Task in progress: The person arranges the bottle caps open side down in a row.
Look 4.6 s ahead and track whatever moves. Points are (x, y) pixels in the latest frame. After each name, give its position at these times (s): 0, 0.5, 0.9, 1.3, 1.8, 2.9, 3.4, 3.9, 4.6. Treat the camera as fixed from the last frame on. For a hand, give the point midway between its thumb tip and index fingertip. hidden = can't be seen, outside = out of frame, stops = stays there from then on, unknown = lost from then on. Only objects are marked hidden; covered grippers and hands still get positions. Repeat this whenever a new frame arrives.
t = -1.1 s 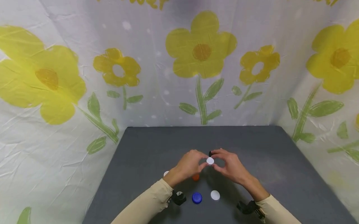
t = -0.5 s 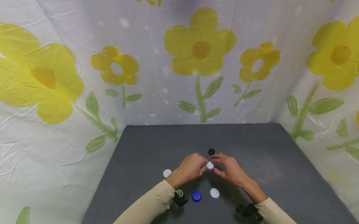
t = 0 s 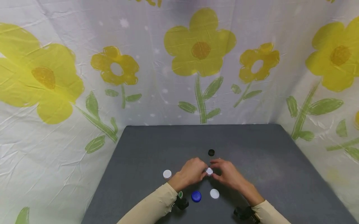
left hand: (203, 172) (202, 174) (202, 175) (200, 173) (201, 160) (206, 150) stops
right hand: (207, 171) (207, 173) (206, 174) (209, 170) (212, 158) (214, 148) (211, 150) stops

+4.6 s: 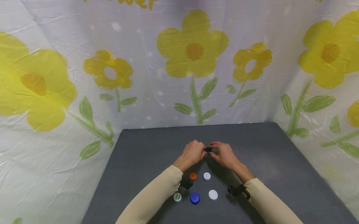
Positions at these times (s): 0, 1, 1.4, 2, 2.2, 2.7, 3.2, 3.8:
black bottle cap: (208, 150) (209, 150) (207, 153) (208, 152) (208, 152) (215, 152) (222, 160) (223, 171)
left hand: (202, 152) (202, 151) (202, 153) (202, 151) (202, 152) (209, 151) (216, 161) (216, 172)
right hand: (206, 150) (207, 151) (206, 153) (208, 152) (208, 153) (213, 153) (220, 161) (221, 170)

